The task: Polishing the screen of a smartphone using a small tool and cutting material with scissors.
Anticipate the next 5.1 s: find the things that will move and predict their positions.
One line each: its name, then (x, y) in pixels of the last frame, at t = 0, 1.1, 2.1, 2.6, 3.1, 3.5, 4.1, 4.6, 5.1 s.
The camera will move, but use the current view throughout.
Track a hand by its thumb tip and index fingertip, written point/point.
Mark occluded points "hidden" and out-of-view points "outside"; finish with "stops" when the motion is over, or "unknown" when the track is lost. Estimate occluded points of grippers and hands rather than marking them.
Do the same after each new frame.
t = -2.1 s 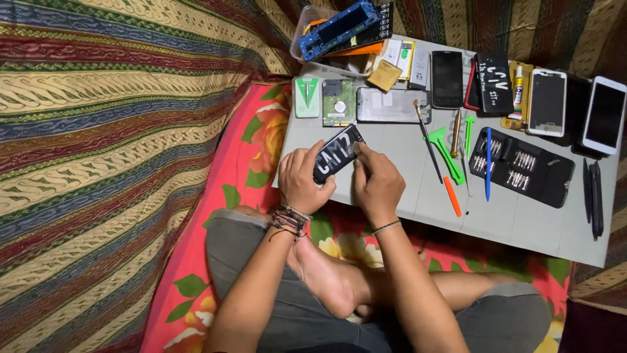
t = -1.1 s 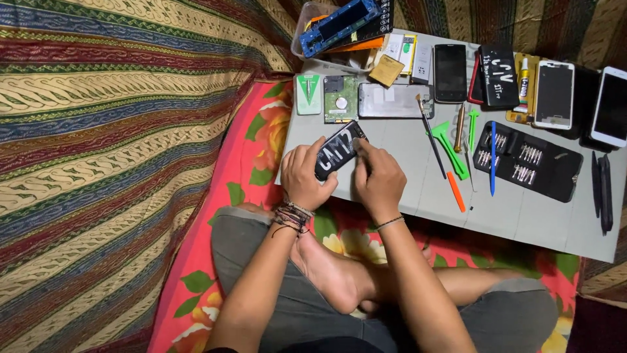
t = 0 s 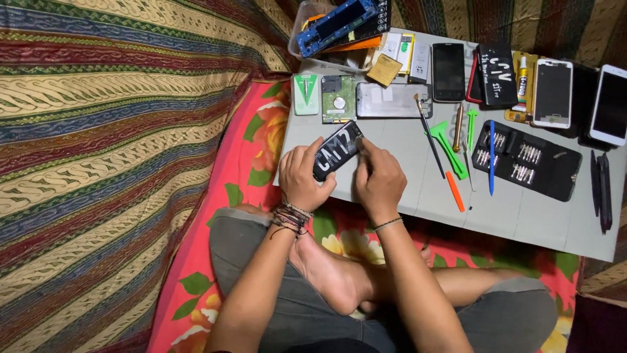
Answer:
flat metal pry tool: (363, 152) (368, 152) (363, 154) (366, 152) (365, 156) (366, 153) (392, 160) (400, 186) (400, 186)
thin dark-handled brush: (430, 135) (430, 135) (430, 135) (430, 135) (430, 135) (430, 135) (430, 135) (431, 137) (396, 177)
right hand: (364, 158)/(360, 142) (368, 158)/(364, 141) (364, 160)/(360, 146) (367, 159)/(365, 145) (367, 161)/(364, 148) (367, 160)/(363, 144) (393, 165)/(393, 151) (437, 154)/(435, 147) (405, 189)/(397, 175)

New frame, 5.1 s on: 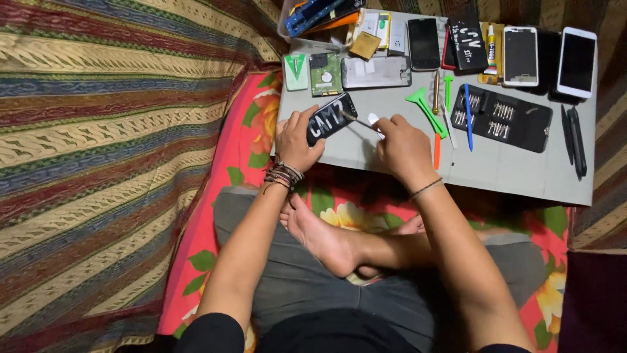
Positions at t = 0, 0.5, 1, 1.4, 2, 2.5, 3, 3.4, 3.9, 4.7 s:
black smartphone marked CAM2: (328, 119) (329, 119) (328, 117) (330, 117) (327, 117) (328, 116) (324, 122) (313, 130) (319, 143) (307, 144)
thin dark-handled brush: (377, 130) (380, 131) (385, 131) (389, 125) (390, 126) (389, 132) (375, 144) (359, 149) (362, 172) (373, 154)
left hand: (323, 140)/(317, 106) (320, 140)/(319, 104) (320, 138)/(318, 102) (321, 139)/(319, 103) (319, 138)/(316, 102) (319, 137)/(316, 102) (314, 140)/(312, 112) (306, 146)/(299, 123) (310, 162)/(304, 139) (296, 163)/(290, 141)
right hand: (387, 143)/(379, 131) (390, 138)/(381, 130) (394, 136)/(386, 132) (395, 130)/(385, 123) (393, 134)/(386, 126) (399, 139)/(389, 134) (393, 160)/(381, 153) (358, 191)/(358, 156) (379, 166)/(379, 150) (384, 160)/(374, 154)

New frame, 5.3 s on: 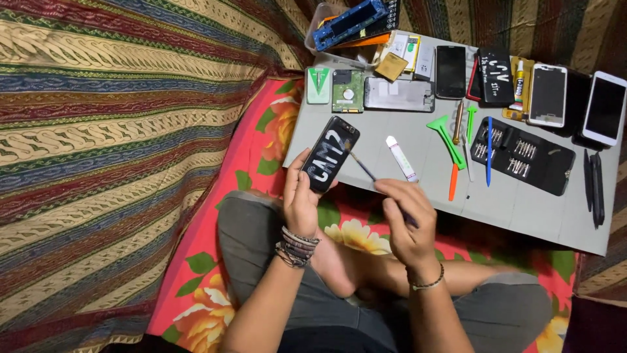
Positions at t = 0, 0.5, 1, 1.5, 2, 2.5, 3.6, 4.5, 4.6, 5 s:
black smartphone marked CAM2: (329, 154) (328, 150) (335, 154) (340, 163) (330, 157) (329, 158) (299, 152) (304, 161) (305, 159) (312, 157)
thin dark-handled brush: (380, 185) (372, 206) (371, 201) (391, 186) (396, 179) (351, 196) (392, 194) (347, 197) (363, 187) (353, 163)
left hand: (302, 171)/(307, 150) (301, 169)/(306, 146) (307, 170)/(313, 150) (308, 173)/(316, 155) (299, 168)/(306, 150) (302, 168)/(309, 150) (266, 166)/(272, 146) (275, 173)/(283, 156) (275, 171)/(283, 155) (281, 166)/(290, 152)
right hand: (389, 199)/(375, 186) (380, 209)/(365, 206) (378, 204)/(365, 200) (393, 190)/(379, 178) (404, 191)/(391, 179) (358, 213)/(342, 205) (400, 206)/(385, 199) (354, 214)/(343, 212) (368, 204)/(356, 202) (359, 185)/(348, 184)

